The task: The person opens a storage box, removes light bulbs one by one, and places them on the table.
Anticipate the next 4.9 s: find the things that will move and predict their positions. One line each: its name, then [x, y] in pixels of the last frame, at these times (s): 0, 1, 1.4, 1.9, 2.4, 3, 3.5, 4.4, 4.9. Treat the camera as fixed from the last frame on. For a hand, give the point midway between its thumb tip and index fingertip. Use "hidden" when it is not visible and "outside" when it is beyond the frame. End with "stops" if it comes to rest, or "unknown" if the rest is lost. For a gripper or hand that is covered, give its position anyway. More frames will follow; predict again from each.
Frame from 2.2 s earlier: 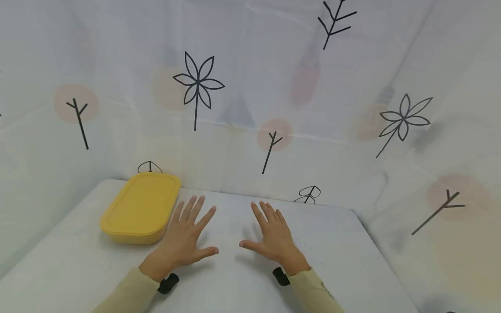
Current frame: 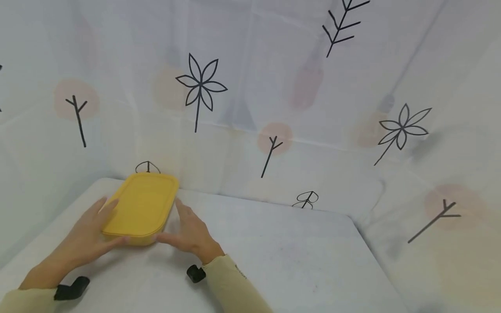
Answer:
yellow plastic storage box: [142, 220] [138, 220] [138, 220] [141, 220] [151, 221] [168, 223] [182, 224] [208, 225] [219, 226]
yellow plastic lid: [142, 204] [138, 204] [139, 204] [142, 205] [152, 206] [169, 208] [183, 210] [208, 211] [219, 213]
left hand: [128, 218] [117, 219] [118, 220] [123, 221] [135, 224] [151, 226] [167, 227] [196, 229] [208, 230]
right hand: [170, 216] [159, 217] [158, 218] [160, 219] [176, 220] [192, 221] [208, 223] [232, 225] [244, 227]

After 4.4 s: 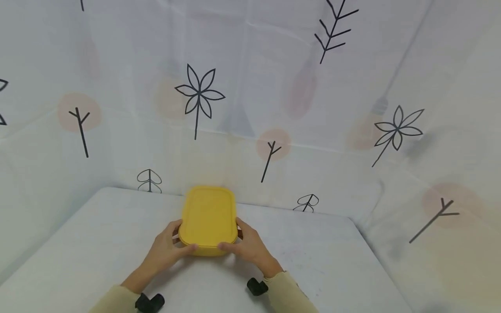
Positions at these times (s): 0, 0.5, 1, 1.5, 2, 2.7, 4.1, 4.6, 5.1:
yellow plastic storage box: [209, 230] [220, 230] [224, 231] [223, 231] [223, 225] stops
yellow plastic lid: [209, 216] [220, 217] [223, 217] [223, 217] [224, 217] [223, 213] [189, 206] [173, 205] [162, 205]
left hand: [198, 234] [209, 235] [212, 235] [211, 235] [211, 235] [210, 230] [172, 224] [155, 222] [142, 221]
right hand: [232, 229] [245, 231] stops

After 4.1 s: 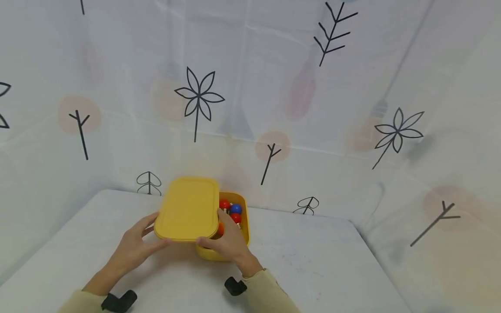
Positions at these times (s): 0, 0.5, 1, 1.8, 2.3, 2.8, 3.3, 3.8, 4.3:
yellow plastic lid: [189, 209] [173, 207] [161, 207] [145, 205] [146, 212] [147, 216] [147, 221] [147, 222] [149, 227]
left hand: [171, 227] [155, 224] [141, 224] [121, 221] [125, 227] [127, 231] [127, 236] stops
right hand: [212, 222] [192, 223] [180, 224] [161, 220] [163, 225] [165, 231] [169, 234] stops

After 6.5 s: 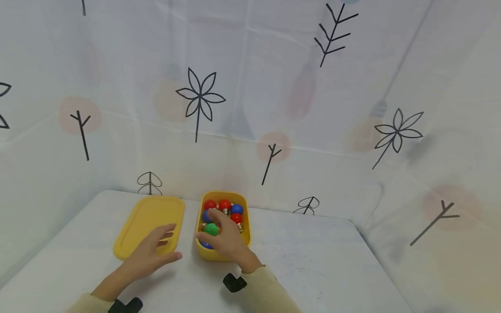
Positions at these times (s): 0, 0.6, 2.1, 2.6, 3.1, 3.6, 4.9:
orange light bulb: [226, 227] [226, 227] [224, 230] [225, 230] [225, 228] [230, 216] [261, 213]
left hand: [186, 240] [205, 238] [214, 236] stops
right hand: [208, 223] [222, 221] [226, 232] [226, 234] [226, 230] [231, 217] [264, 211]

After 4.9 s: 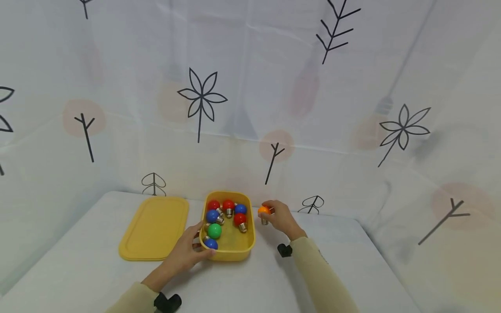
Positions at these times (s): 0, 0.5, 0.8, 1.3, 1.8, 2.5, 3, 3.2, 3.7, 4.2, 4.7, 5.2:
right hand: [267, 211] [268, 215] [268, 215] [267, 216] [268, 215] [263, 209] [248, 213] [241, 216] [230, 224] [221, 231] [218, 234] [220, 236]

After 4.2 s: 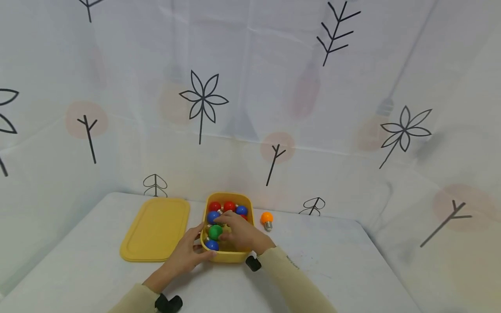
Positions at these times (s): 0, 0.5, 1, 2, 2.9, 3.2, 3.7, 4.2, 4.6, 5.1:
green light bulb: [214, 232] [215, 232] [218, 232] [221, 230] [254, 216] [265, 215] [278, 216] [280, 220] stops
right hand: [222, 232] [219, 235] [221, 237] [224, 234] [258, 218] [269, 217] [282, 217] [284, 221] [283, 224] [282, 224]

